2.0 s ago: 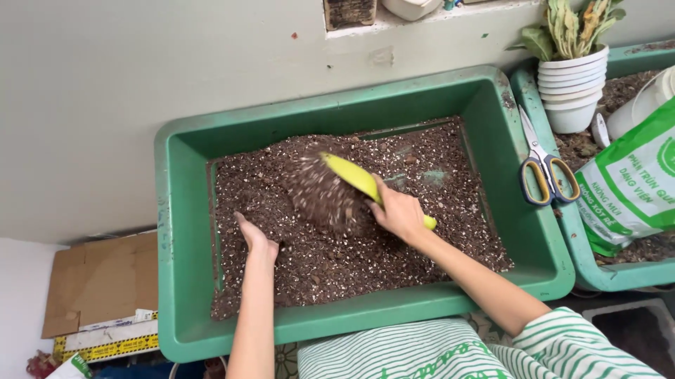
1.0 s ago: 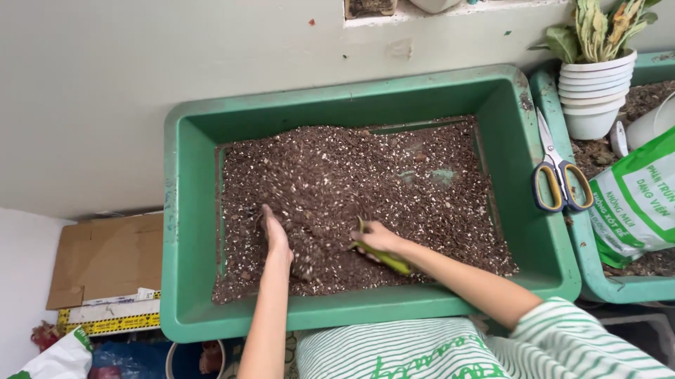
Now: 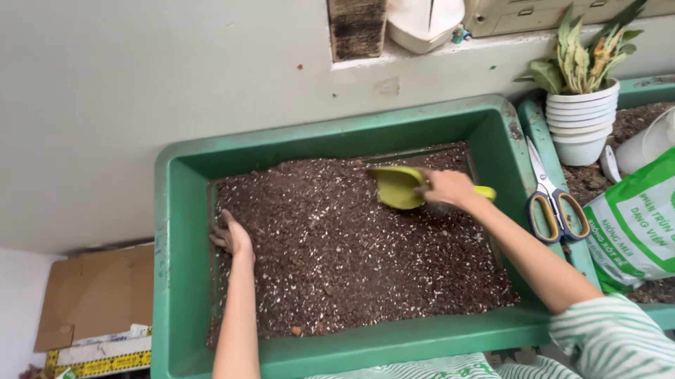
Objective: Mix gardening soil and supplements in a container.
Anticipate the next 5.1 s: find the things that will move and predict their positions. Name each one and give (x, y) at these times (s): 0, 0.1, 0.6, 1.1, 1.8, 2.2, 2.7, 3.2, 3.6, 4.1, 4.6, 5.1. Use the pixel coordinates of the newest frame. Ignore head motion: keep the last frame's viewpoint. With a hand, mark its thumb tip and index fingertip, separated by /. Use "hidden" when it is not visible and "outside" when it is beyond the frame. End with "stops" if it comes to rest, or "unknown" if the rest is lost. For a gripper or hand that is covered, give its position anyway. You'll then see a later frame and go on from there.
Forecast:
lime green garden scoop: (409, 187) (393, 190) (324, 189) (314, 183) (430, 188) (404, 232) (382, 266) (335, 201) (439, 229) (399, 280) (382, 281) (365, 199)
left hand: (223, 209)/(208, 225) (221, 210)/(208, 226) (219, 210)/(222, 219) (216, 207)/(242, 210) (223, 233)/(230, 229) (247, 247)/(237, 256) (271, 230)/(267, 249) (268, 194)/(304, 194) (245, 184)/(240, 179) (279, 231)/(260, 230) (296, 219)/(287, 234) (310, 171)/(324, 174)
right hand: (415, 191)/(415, 165) (393, 193)/(393, 170) (325, 202)/(317, 185) (344, 197)/(322, 171) (442, 199)/(429, 167) (410, 240)/(411, 209) (355, 249)/(348, 226) (369, 218)/(345, 185) (446, 237)/(453, 209) (396, 277)/(395, 280) (358, 257)/(357, 255) (391, 218)/(376, 187)

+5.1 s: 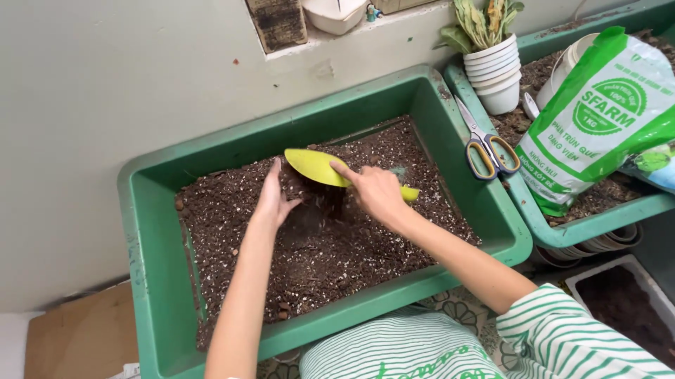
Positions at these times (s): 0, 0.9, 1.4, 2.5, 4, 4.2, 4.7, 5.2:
lime green garden scoop: (327, 169) (426, 181) (418, 185) (432, 174) stops
green and white SFARM fertilizer bag: (596, 121) (596, 121) (596, 121) (596, 121) (659, 65) (637, 57) (441, 198) (375, 202)
left hand: (276, 159)/(292, 162) (266, 240)/(256, 238) (269, 243)/(265, 247) (339, 207)/(352, 206) (331, 248)/(330, 243) (347, 240)/(349, 232) (396, 232)/(392, 222) (315, 228)/(352, 208)
right hand: (356, 187)/(336, 160) (430, 200)/(442, 176) (425, 201)/(438, 179) (362, 219)/(365, 196) outside (638, 26)/(647, 29) (436, 182)/(441, 181) (347, 200)/(343, 190)

